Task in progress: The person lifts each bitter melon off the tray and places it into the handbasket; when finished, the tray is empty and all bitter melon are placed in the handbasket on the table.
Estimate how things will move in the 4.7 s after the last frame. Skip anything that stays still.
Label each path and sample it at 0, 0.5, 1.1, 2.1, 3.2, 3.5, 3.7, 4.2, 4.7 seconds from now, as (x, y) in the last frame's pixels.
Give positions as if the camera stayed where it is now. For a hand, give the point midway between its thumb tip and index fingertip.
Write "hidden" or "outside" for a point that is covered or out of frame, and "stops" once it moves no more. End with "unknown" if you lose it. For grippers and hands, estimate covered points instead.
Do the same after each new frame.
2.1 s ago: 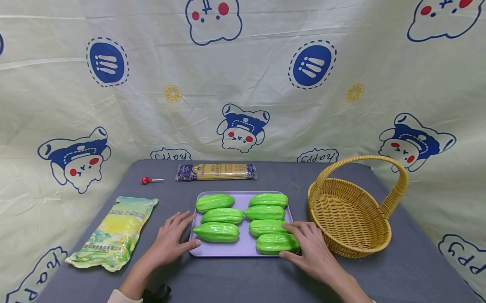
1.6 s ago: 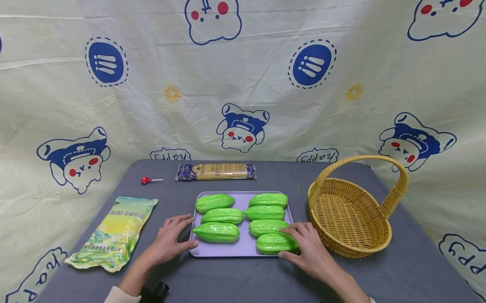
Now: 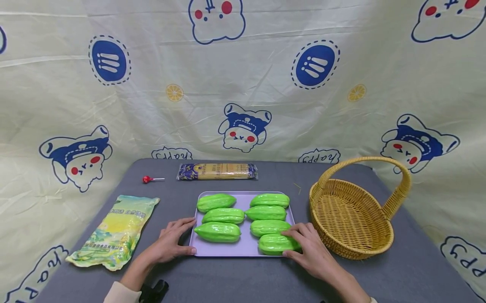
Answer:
green bitter melon: (279, 244) (284, 244) (302, 234) (343, 215) (347, 234) (348, 236) stops
right hand: (289, 242) (294, 242) (313, 232) (353, 216) (353, 231) (354, 235) stops

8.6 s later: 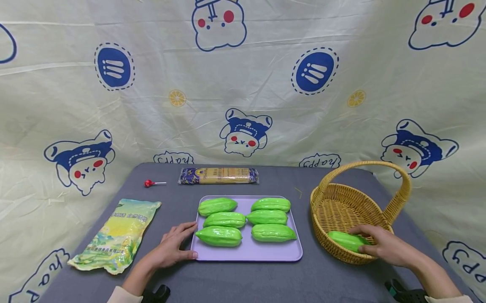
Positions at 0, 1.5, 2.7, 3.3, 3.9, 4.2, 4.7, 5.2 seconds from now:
right hand: (357, 240) (339, 225) (288, 229) (264, 234) (242, 233) (234, 233) (229, 232) (227, 229)

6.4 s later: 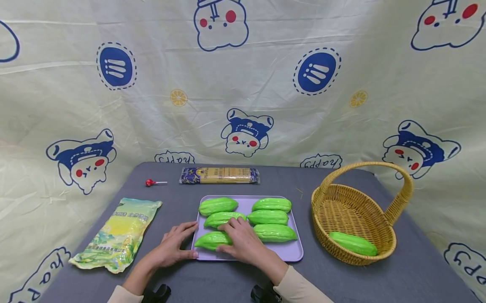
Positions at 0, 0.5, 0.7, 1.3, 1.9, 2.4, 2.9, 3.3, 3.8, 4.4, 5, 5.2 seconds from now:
green bitter melon: (218, 242) (217, 244) (218, 243) (237, 230) (273, 219) (303, 216) (329, 217) (347, 213) (356, 206) (352, 196) (347, 189) (344, 189)
right hand: (227, 237) (226, 240) (227, 239) (246, 227) (283, 216) (311, 215) (336, 216) (354, 212) (364, 204) (359, 193) (352, 187) (350, 187)

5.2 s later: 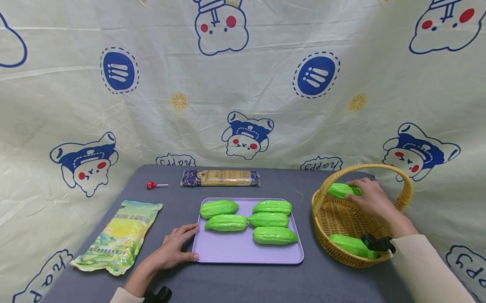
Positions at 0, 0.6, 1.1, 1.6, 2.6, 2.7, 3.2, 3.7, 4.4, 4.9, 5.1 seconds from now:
green bitter melon: (345, 191) (342, 196) (341, 201) (339, 203) stops
right hand: (351, 189) (348, 194) (348, 199) (347, 201) (348, 202) (348, 202) (347, 202) (347, 202) (349, 197) stops

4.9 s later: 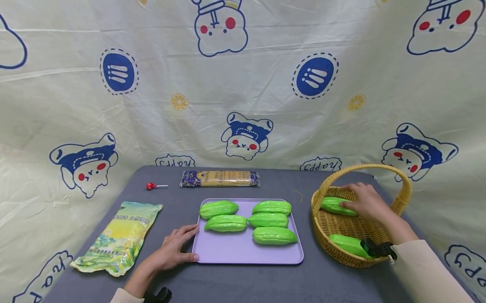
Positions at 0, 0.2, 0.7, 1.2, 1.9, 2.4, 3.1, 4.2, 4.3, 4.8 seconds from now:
right hand: (345, 195) (345, 197) (340, 204) (328, 216) (301, 236) (289, 239) (282, 234) (282, 234) (282, 234) (288, 232)

